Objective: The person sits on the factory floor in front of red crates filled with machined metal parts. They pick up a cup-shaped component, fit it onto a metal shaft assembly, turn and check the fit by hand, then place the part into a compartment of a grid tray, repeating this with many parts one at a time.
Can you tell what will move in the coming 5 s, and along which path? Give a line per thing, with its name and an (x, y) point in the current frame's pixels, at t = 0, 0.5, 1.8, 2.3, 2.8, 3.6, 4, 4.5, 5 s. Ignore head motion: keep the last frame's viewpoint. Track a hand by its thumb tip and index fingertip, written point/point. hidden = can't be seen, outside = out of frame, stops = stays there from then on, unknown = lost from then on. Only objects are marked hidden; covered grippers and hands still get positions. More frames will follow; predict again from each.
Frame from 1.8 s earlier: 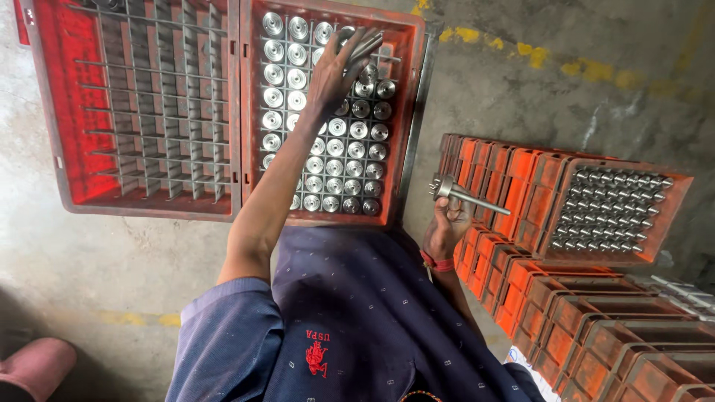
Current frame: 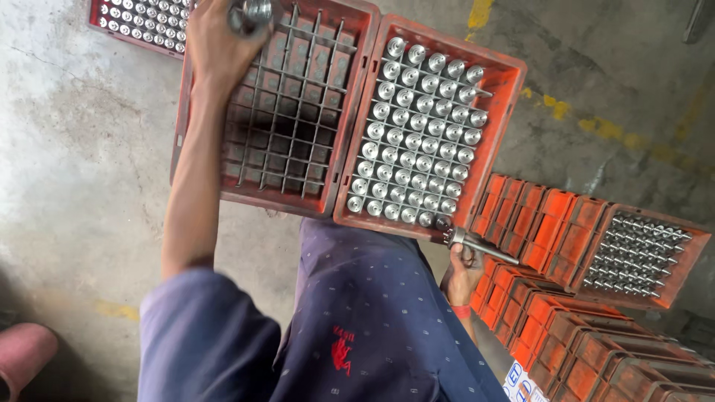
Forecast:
metal gauge with long shaft: (471, 242) (433, 208) (498, 223) (478, 244) (465, 248) (445, 227) (459, 235) (521, 224) (482, 239)
cup-shaped steel part: (255, 13) (382, 217) (483, 101) stops
cup-shaped steel part: hidden hidden hidden hidden outside (405, 230) (423, 230) (447, 132) (429, 195)
left hand: (265, 37)/(246, 13) (384, 227)/(379, 213) (463, 92)/(477, 78) (226, 17)/outside outside (405, 240)/(404, 223) (413, 234)/(422, 218) (423, 130)/(430, 106) (424, 125)/(427, 113)
right hand: (454, 243)/(465, 234) (417, 226)/(422, 205) (478, 222)/(487, 213) (465, 241)/(474, 232) (448, 250)/(455, 239) (425, 242)/(436, 222) (436, 247)/(447, 226) (496, 218)/(510, 214) (480, 238)/(475, 234)

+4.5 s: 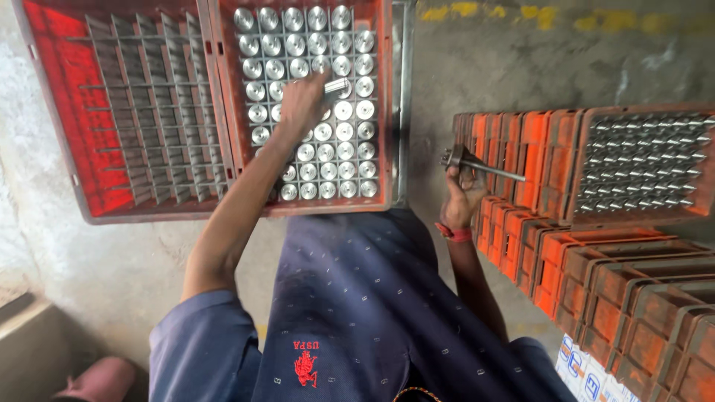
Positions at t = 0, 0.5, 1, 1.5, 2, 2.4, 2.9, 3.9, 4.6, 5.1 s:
metal gauge with long shaft: (475, 163) (441, 191) (371, 241) (350, 204) (460, 169) (449, 184) (449, 220) outside outside (482, 267)
red crate of metal parts: (309, 100) (309, 100) (321, 116) (328, 143) (362, 184) (360, 193) (365, 213) (634, 187) (672, 168) (672, 168)
cup-shaped steel part: (336, 87) (325, 162) (325, 162) (325, 162) (325, 162) (325, 162) (325, 162) (325, 162) (325, 162) hidden
left hand: (340, 92)/(335, 64) (327, 87)/(324, 74) (293, 226)/(301, 204) (306, 203)/(309, 197) (283, 178)/(253, 179) (276, 194)/(268, 192) (284, 232)/(279, 229) (555, 198)/(538, 196) (492, 230)/(476, 221) (390, 320)/(390, 284)
right hand: (446, 164)/(459, 155) (438, 191)/(432, 187) (356, 224)/(353, 239) (329, 185)/(322, 193) (443, 190)/(455, 183) (439, 199)/(448, 186) (444, 232)/(448, 206) (712, 199)/outside outside (454, 290)/(455, 288)

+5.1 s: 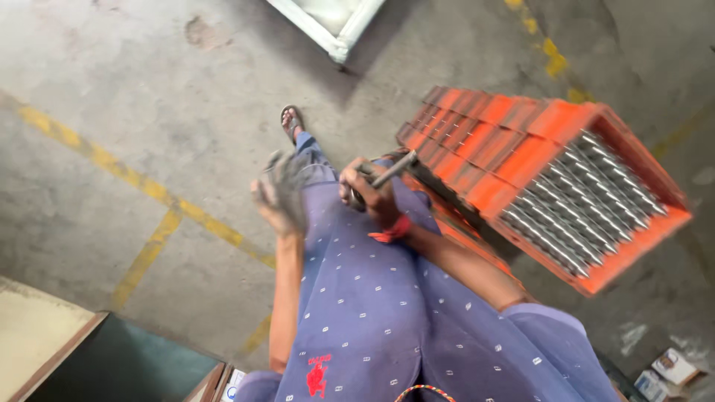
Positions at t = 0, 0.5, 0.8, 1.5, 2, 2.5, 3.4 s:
metal gauge with long shaft: (380, 181) (291, 125) (274, 67) outside (417, 24) (413, 19) outside
left hand: (253, 185)/(278, 156) (193, 79)/(219, 48) (166, 41)/(130, 8) outside outside outside outside
right hand: (339, 184)/(341, 186) (278, 129)/(280, 124) (249, 52)/(253, 70) outside outside/(413, 12) outside/(428, 6) outside

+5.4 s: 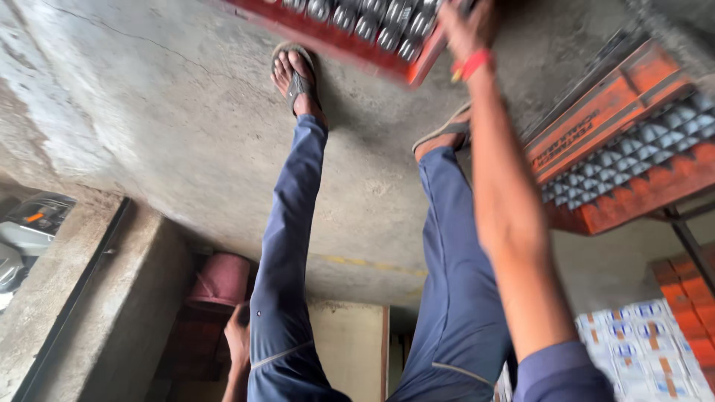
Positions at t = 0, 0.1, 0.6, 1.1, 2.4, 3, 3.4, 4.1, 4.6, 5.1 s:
metal gauge with long shaft: hidden hidden hidden (403, 281) outside outside outside outside outside outside
red crate of metal parts: (352, 25) (354, 32) (397, 93) (378, 180) outside outside outside stops
left hand: (256, 302)/(252, 299) (251, 284)/(247, 279) (325, 17)/outside (310, 94)/(290, 79) outside (333, 368)/(324, 360) outside outside outside outside
right hand: outside (405, 29)/(445, 29) (402, 177)/(428, 166) (386, 262)/(390, 261) outside outside outside outside outside outside

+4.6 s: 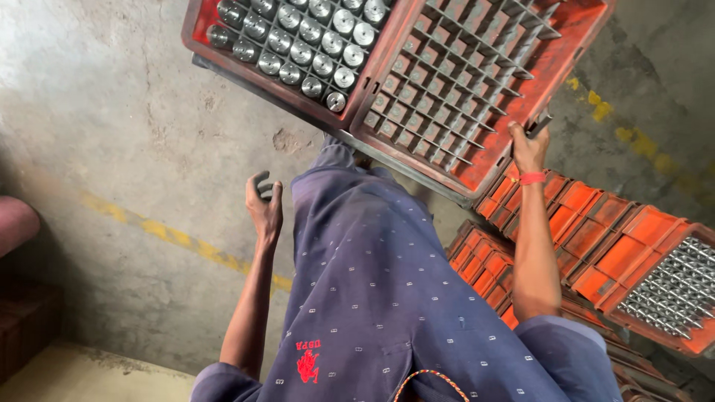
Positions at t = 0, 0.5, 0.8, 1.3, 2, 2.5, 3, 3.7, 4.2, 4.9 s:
metal gauge with long shaft: (537, 126) (537, 136) (540, 175) (425, 164) (485, 166) (456, 176) (456, 143) (446, 158) (462, 151) (473, 155)
red crate with mostly empty grid: (469, 89) (481, 77) (469, 90) stops
cup-shaped steel part: (336, 102) (336, 102) (344, 113) (347, 116) (429, 175) (421, 181) (404, 160) (376, 124) stops
cup-shaped steel part: (344, 77) (344, 77) (344, 77) (344, 77) (344, 77) (344, 77) (344, 77) (320, 88) (413, 159) (398, 141)
left hand: (278, 182)/(266, 171) (329, 106)/(343, 93) (349, 114)/(360, 114) (343, 129)/(350, 117) (426, 185)/(422, 173) (418, 195)/(419, 178) (352, 146)/(370, 131) (325, 106)/(319, 79) (407, 167)/(403, 155) (375, 159)/(388, 129)
right hand: (511, 115)/(526, 99) (524, 120)/(554, 103) (583, 160)/(555, 152) (415, 162)/(407, 150) (460, 183)/(464, 153) (431, 198)/(443, 166) (436, 150)/(445, 132) (425, 165)/(436, 148) (438, 166)/(447, 144) (450, 160)/(463, 144)

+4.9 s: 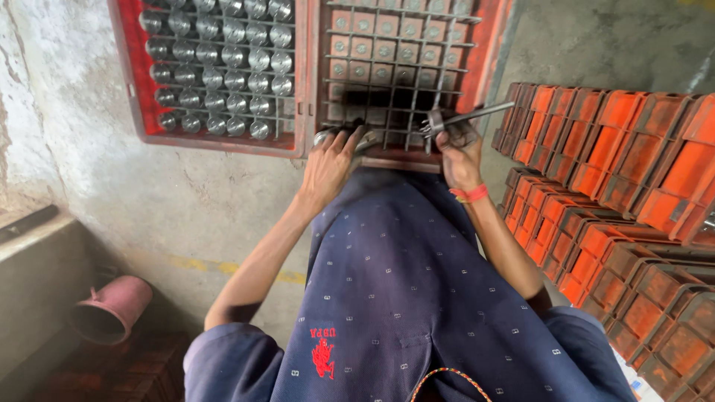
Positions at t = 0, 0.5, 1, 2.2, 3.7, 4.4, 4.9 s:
metal gauge with long shaft: (456, 118) (438, 129) (426, 136) (463, 122) (424, 141) (470, 125) (447, 135)
cup-shaped steel part: (281, 85) (281, 111) (259, 100) hidden (377, 140) stops
cup-shaped steel part: (281, 61) (281, 61) (281, 61) (281, 61) (385, 157) (401, 144) (401, 144)
left hand: (357, 161)/(359, 128) (292, 111)/(290, 93) (281, 107)/(255, 89) (367, 160)/(374, 135) (389, 166)/(385, 149) (379, 155)/(390, 146) (305, 35)/(280, 1)
right hand: (434, 133)/(442, 111) (418, 140)/(423, 120) (407, 150)/(413, 128) (441, 138)/(448, 115) (402, 165)/(407, 134) (449, 143)/(457, 120) (426, 146)/(435, 126)

